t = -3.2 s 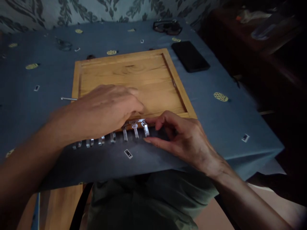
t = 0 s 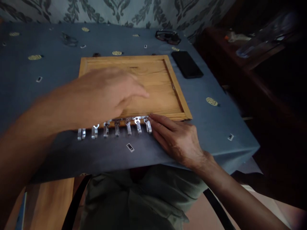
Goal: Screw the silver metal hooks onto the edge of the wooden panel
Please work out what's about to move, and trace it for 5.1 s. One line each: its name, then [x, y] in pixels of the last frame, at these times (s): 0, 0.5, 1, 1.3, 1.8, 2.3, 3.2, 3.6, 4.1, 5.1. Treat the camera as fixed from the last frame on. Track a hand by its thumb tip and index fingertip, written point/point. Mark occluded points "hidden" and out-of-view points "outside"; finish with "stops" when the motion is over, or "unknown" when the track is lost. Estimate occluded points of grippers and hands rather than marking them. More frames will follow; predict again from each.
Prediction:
yellow and black screwdriver: hidden hidden [159, 85] [200, 56] [186, 58] [184, 65] [159, 101] [157, 100] [167, 90] [150, 113]
right hand: [155, 125]/[148, 121] [155, 126]/[148, 121] [152, 131]/[148, 121] stops

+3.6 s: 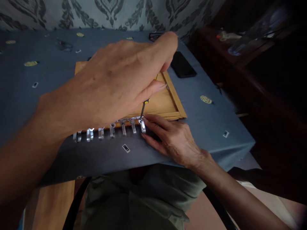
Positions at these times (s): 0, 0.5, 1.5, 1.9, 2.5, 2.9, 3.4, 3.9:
yellow and black screwdriver: [147, 100] [155, 91] [141, 113] [151, 91] [146, 103] [157, 84] [160, 81] [158, 81]
left hand: [161, 80]/[156, 76] [158, 88]/[165, 82] [159, 83]/[163, 76] [163, 83]/[159, 71] [163, 83]/[162, 75] [171, 89]/[160, 72] [174, 86]/[169, 73] [168, 80]/[160, 70]

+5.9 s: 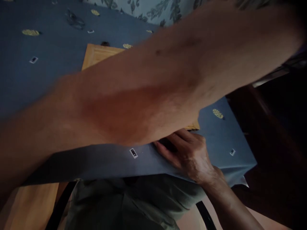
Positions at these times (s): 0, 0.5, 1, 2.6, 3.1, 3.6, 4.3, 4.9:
yellow and black screwdriver: hidden hidden [212, 84] hidden hidden [182, 115] hidden hidden
left hand: [202, 88]/[190, 84] [210, 77]/[195, 97] [202, 87]/[224, 68] unknown

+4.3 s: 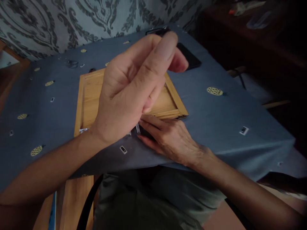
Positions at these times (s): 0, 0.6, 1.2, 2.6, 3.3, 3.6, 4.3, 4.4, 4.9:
yellow and black screwdriver: hidden hidden [129, 116] [83, 105] [150, 101] [138, 100] stops
right hand: [139, 134]/[139, 123] [139, 133]/[138, 122] [139, 132]/[138, 122] [139, 133]/[137, 121] [139, 133]/[137, 122] [139, 133]/[136, 122] [140, 134]/[136, 121] [140, 134]/[136, 121] [156, 112]/[146, 106]

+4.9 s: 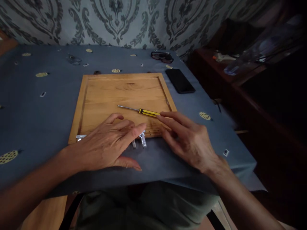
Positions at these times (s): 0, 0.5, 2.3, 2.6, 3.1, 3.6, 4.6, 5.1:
yellow and black screwdriver: [143, 112] [143, 112] [161, 126] [163, 123] [159, 122] [150, 124] [154, 123] [158, 122]
left hand: [140, 168]/[144, 129] [140, 146]/[145, 125] [138, 148]/[140, 133] [138, 147]/[140, 134] [138, 148]/[140, 133] [141, 150]/[140, 132] [144, 145]/[141, 128] [143, 145]/[140, 129]
right hand: [164, 128]/[154, 121] [146, 144]/[145, 148] [179, 115]/[178, 120] [181, 114]/[180, 115] [168, 110]/[168, 117] [167, 115]/[156, 115] [161, 114]/[157, 118] unknown

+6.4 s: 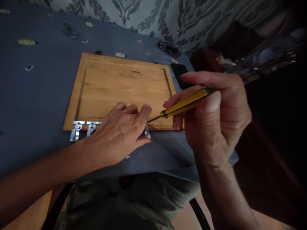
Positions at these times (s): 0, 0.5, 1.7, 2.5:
yellow and black screwdriver: [177, 108] [176, 109] [220, 129] [162, 134]
right hand: [195, 92]/[178, 90] [182, 97]/[174, 104] [237, 96]/[205, 106] [151, 132]/[146, 130]

